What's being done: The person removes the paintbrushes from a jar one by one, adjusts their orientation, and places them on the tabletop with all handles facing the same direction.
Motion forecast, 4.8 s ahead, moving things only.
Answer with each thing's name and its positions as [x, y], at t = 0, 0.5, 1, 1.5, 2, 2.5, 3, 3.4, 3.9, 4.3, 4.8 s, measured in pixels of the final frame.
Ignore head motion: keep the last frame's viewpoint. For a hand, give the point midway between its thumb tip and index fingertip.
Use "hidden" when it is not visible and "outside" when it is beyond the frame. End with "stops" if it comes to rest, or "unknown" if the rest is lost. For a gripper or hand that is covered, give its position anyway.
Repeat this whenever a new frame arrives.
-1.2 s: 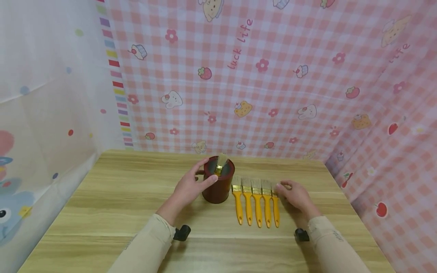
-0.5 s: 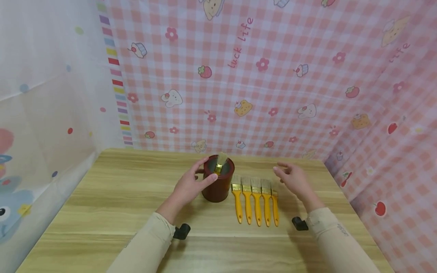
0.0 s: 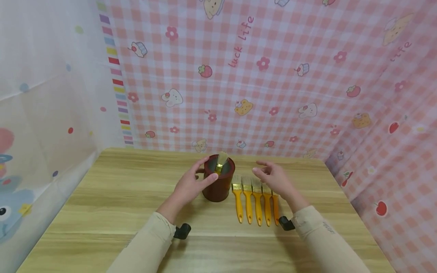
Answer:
right hand: [251, 164] [240, 167] [234, 169] [233, 168] [233, 166] [233, 166] [229, 160] [221, 157] [215, 156] [212, 160] [216, 158]

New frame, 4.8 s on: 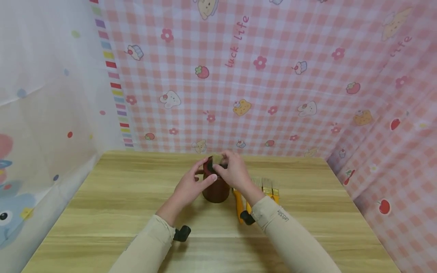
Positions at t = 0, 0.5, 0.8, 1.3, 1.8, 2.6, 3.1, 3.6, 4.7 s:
yellow-handled paintbrush: [218, 162] [231, 157] [255, 148] [265, 163] [266, 174] [280, 196] [274, 196] [285, 198] [282, 200]
right hand: [215, 159] [238, 137] [264, 131] [272, 145] [267, 153] [276, 170] [269, 171] [279, 170] [279, 180]

